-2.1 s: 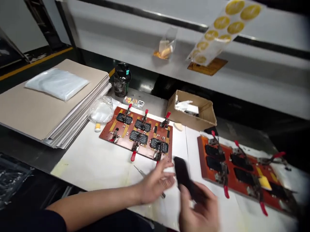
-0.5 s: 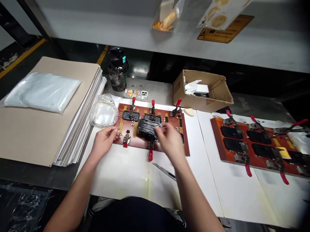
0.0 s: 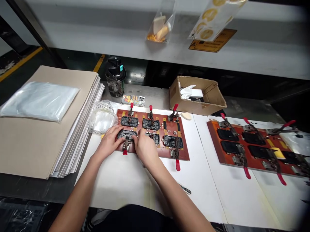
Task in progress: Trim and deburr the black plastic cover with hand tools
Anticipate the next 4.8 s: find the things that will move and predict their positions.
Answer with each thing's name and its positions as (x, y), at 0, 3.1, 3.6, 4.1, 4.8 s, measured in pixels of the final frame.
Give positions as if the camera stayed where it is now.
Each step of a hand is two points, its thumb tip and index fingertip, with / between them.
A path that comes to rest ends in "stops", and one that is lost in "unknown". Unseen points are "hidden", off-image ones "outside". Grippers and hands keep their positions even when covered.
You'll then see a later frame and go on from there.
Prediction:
black plastic cover: (151, 124) hidden hidden hidden (142, 178)
silver utility knife: (184, 188) (184, 188) (184, 188) (184, 188) (169, 180)

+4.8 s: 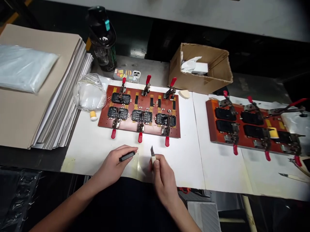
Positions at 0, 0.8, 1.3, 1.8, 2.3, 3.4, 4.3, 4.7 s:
black plastic cover: (127, 156) (129, 149) (129, 147) (128, 148) stops
silver utility knife: (154, 158) (127, 158) (126, 157) (124, 157) (130, 151) (153, 148) (125, 157) (125, 155)
left hand: (133, 156)/(139, 149) (134, 147)/(140, 135) (134, 147)/(140, 135) (131, 147)/(139, 135) (128, 147)/(138, 139) (130, 143)/(131, 137) (131, 150)/(138, 140) (126, 150)/(134, 142)
right hand: (154, 161)/(151, 161) (129, 163)/(129, 169) (128, 162)/(128, 169) (126, 163)/(128, 170) (131, 156)/(134, 164) (142, 146)/(142, 140) (128, 160)/(130, 169) (126, 158)/(130, 168)

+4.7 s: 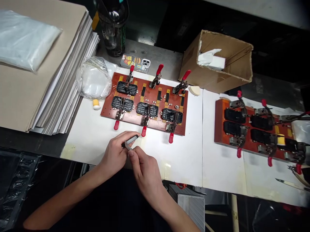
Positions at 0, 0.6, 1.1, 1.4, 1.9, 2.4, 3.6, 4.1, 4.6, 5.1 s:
black plastic cover: (131, 140) (130, 140) (132, 140) (133, 141) (134, 143) (129, 144) (121, 144) (121, 145) stops
silver utility knife: (129, 148) (128, 147) (132, 145) (132, 146) (157, 140) (149, 148) (152, 146) stops
small yellow and white cylinder: (96, 104) (96, 104) (96, 104) (96, 104) (96, 104) (96, 104) (121, 165) (125, 150) (125, 156) (129, 153)
left hand: (130, 142)/(140, 135) (130, 143)/(139, 134) (132, 143)/(142, 136) (135, 144)/(143, 137) (135, 143)/(144, 136) (123, 145)/(120, 129) (119, 168)/(128, 164) (125, 156)/(123, 134) (124, 156)/(121, 134) (122, 158)/(121, 135)
right hand: (130, 151)/(133, 161) (130, 149)/(134, 160) (134, 148)/(136, 158) (133, 150)/(136, 160) (149, 140)/(151, 140) (139, 150)/(143, 148) (123, 166)/(123, 163) (128, 153)/(127, 145) (131, 156)/(125, 148) (133, 157)/(133, 149)

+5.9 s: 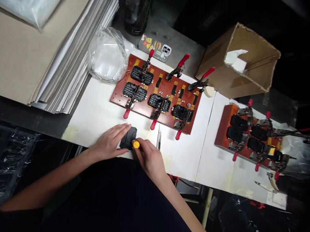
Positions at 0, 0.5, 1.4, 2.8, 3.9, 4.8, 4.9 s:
black plastic cover: (128, 138) (128, 139) (129, 139) (130, 137) (104, 168) (121, 156) (125, 150)
small yellow and white cylinder: (136, 144) (142, 134) (138, 151) (96, 92) stops
orange-handled deburring tool: hidden hidden hidden hidden (145, 198) (173, 199) (173, 198)
left hand: (128, 150)/(131, 128) (128, 150)/(131, 128) (129, 151)/(131, 127) (121, 131)/(111, 117) (102, 173)/(101, 152) (125, 158)/(116, 133) (128, 151)/(118, 127)
right hand: (138, 148)/(137, 141) (141, 140)/(142, 132) (137, 152)/(136, 146) (164, 178)/(165, 179) (147, 209)/(152, 204) (169, 197)/(169, 192) (169, 196)/(170, 192)

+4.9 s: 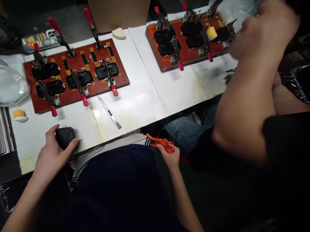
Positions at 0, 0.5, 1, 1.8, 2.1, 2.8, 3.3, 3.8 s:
black plastic cover: (65, 137) (67, 135) (55, 130) (21, 137) (21, 137) (21, 137) (58, 137) (7, 142)
orange-handled deburring tool: (162, 143) (159, 129) hidden hidden hidden hidden hidden hidden
small clear plastic bag: hidden hidden hidden outside (2, 116) (32, 130) (30, 131) (27, 137)
left hand: (79, 137)/(58, 126) (81, 143)/(76, 128) (80, 137)/(68, 125) (36, 137)/(31, 131) (1, 124)/(9, 123) (17, 137)/(25, 136) (29, 139)/(35, 140) (26, 135)/(32, 135)
right hand: (158, 144)/(158, 141) (153, 124)/(155, 125) (78, 120)/(93, 128) outside/(3, 92) outside/(13, 116) (46, 123)/(48, 121) (74, 134)/(72, 122) (33, 134)/(49, 137)

